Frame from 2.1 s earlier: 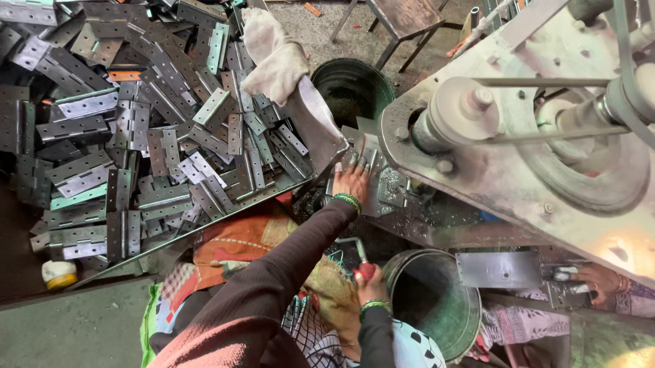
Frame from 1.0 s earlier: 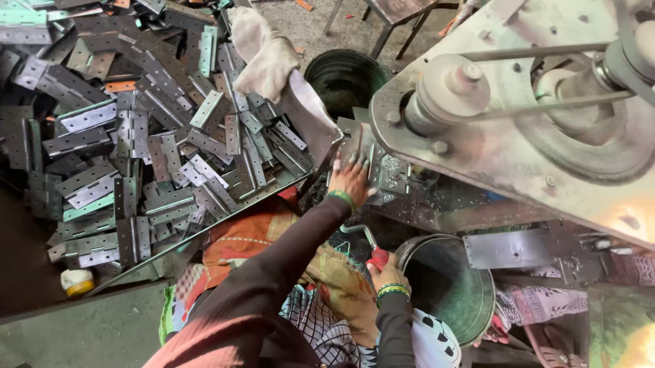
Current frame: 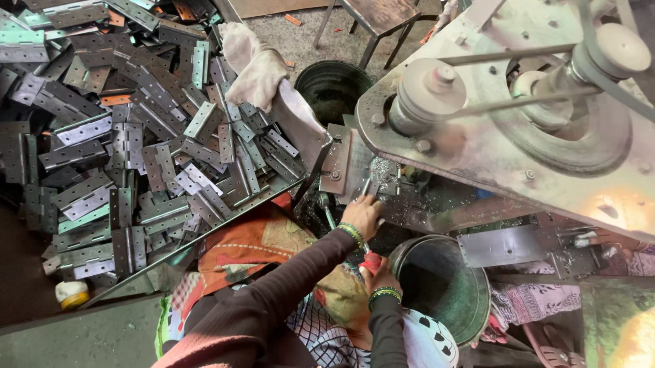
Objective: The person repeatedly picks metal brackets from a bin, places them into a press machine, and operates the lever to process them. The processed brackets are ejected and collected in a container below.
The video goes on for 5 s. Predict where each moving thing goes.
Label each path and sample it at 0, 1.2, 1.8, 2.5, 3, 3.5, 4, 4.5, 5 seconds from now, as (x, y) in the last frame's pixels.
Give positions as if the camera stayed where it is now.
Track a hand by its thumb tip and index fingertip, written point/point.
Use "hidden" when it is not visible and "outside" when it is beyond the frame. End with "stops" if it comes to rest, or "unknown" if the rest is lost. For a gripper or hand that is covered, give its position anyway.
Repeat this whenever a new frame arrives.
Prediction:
steel hinge bracket: (366, 190) (352, 165) (353, 151) (352, 149) hidden hidden hidden hidden hidden
steel hinge bracket: hidden hidden hidden hidden hidden hidden (220, 197) (248, 165) (360, 197)
left hand: (383, 221)/(381, 203) (364, 186)/(357, 162) (355, 176)/(358, 163) (357, 177)/(360, 159) (363, 186)/(360, 164) (226, 201)/(201, 181) (230, 202)/(217, 196) (253, 163)/(234, 158) (354, 210)/(338, 199)
right hand: (362, 268)/(382, 259) (364, 269)/(384, 255) (360, 269)/(381, 256) (357, 270)/(371, 251) (364, 270)/(382, 258) stops

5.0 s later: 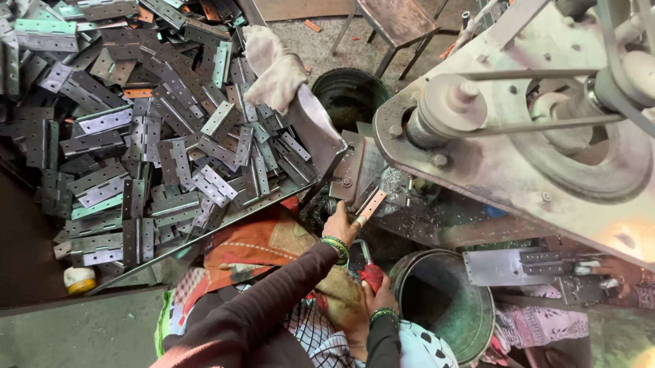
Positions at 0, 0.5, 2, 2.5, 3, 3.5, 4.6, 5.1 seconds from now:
metal crank lever with red grip: (368, 263) (374, 261) (375, 261) (377, 255) (375, 260) (369, 263) (375, 258) (379, 252)
steel hinge bracket: (368, 205) (369, 194) (365, 177) (365, 172) (362, 165) (366, 158) (370, 187) (366, 193)
left hand: (362, 218)/(347, 206) (364, 205)/(364, 187) (364, 193)/(365, 182) (367, 187)/(368, 174) (359, 188)/(367, 171) (373, 178)/(372, 158) (378, 200)/(371, 186) (367, 207)/(364, 187)
right hand: (365, 283)/(383, 272) (368, 278)/(388, 269) (370, 273)/(389, 270) (373, 270)/(394, 270) (369, 277)/(391, 273) (362, 274)/(382, 269) (369, 271)/(392, 267) (374, 267)/(396, 263)

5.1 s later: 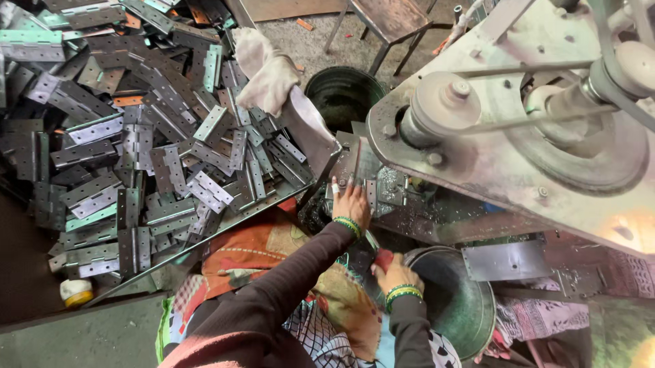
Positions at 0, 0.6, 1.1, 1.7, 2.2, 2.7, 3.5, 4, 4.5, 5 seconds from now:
metal crank lever with red grip: (379, 251) (373, 260) (367, 262) (368, 263) (370, 262) (377, 254) (368, 265) (376, 256) (377, 256) (368, 262)
steel hinge bracket: (363, 192) (358, 182) (359, 183) (359, 181) (360, 174) (361, 165) (360, 170) (362, 163) stops
left hand: (365, 207)/(361, 186) (364, 202)/(362, 180) (364, 207)/(360, 190) (359, 205)/(361, 185) (358, 194)/(362, 186) (358, 182)/(364, 166) (357, 191)/(362, 175) (363, 182)/(365, 170) (357, 189)/(364, 174) (354, 190)/(361, 173)
right hand: (373, 267)/(396, 262) (367, 271)/(387, 267) (359, 272)/(379, 266) (359, 274)/(381, 267) (365, 274)/(388, 265) (375, 273)/(393, 267) (363, 278)/(384, 266) (374, 273)/(392, 271) (374, 273)/(393, 269) (364, 274)/(384, 263)

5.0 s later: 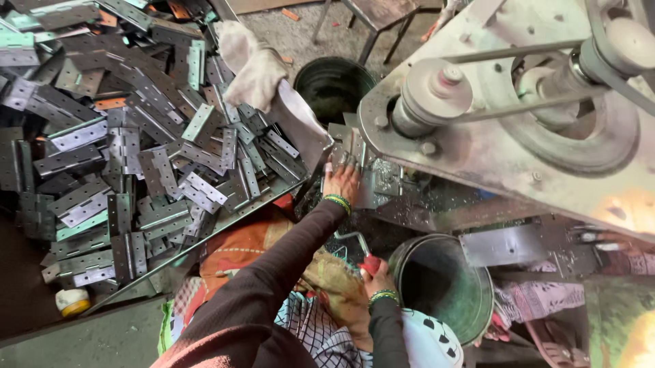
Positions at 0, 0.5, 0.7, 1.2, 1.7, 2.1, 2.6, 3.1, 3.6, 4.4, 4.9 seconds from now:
steel hinge bracket: hidden hidden hidden hidden hidden hidden (252, 182) (250, 184) (255, 187) (260, 194) (262, 191)
left hand: (349, 183)/(355, 165) (353, 182)/(357, 165) (350, 189)/(357, 177) (348, 208)/(353, 187) (265, 192)/(237, 170) (256, 183)/(241, 165) (252, 188)/(247, 184) (248, 191)/(233, 181) (258, 201)/(242, 188) (251, 200)/(248, 193) (257, 200)/(249, 188)

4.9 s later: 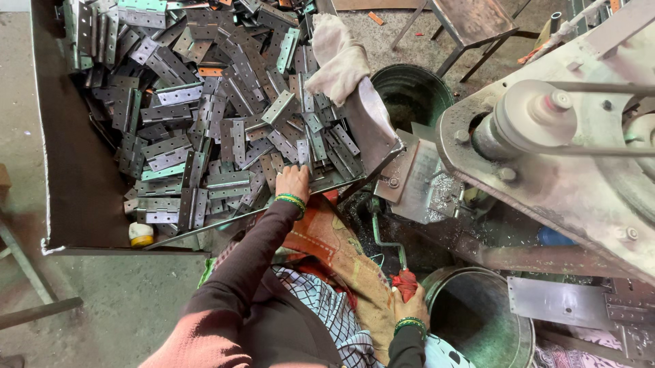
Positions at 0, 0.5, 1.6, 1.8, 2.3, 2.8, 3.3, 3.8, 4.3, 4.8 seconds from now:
steel hinge bracket: (315, 181) (314, 181) (327, 175) (314, 178) (309, 174) (308, 173) (306, 187) (308, 184) (352, 187) (405, 207)
left hand: (308, 188)/(304, 175) (309, 191)/(301, 181) (313, 175)/(315, 174) (301, 173)/(303, 177) (308, 179)/(297, 169) (308, 177)/(281, 165) (303, 177)/(295, 179) (308, 184)/(293, 178) (338, 183)/(336, 177) (401, 227)/(393, 224)

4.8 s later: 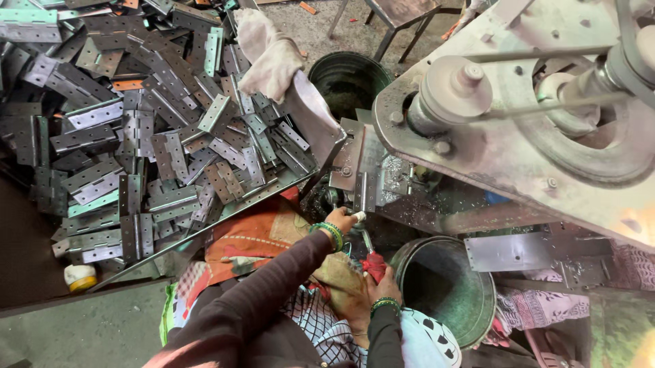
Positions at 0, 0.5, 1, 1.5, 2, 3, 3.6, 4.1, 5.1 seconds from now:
steel hinge bracket: (363, 192) (368, 182) (364, 175) (363, 175) (366, 167) (364, 165) (364, 160) (364, 153) (363, 179)
left hand: (363, 213)/(354, 211) (372, 203)/(367, 179) (366, 197)/(365, 177) (362, 194)/(364, 175) (365, 183)/(369, 169) (361, 184)/(365, 171) (362, 182)/(366, 166) (361, 175)/(369, 157) (374, 204)/(366, 176)
right hand: (366, 274)/(386, 266) (379, 268)/(399, 261) (367, 267)/(390, 260) (362, 266)/(383, 258) (368, 263)/(388, 259) (373, 262)/(393, 256) (370, 263)/(390, 253) (366, 264)/(386, 253) (373, 265)/(395, 258)

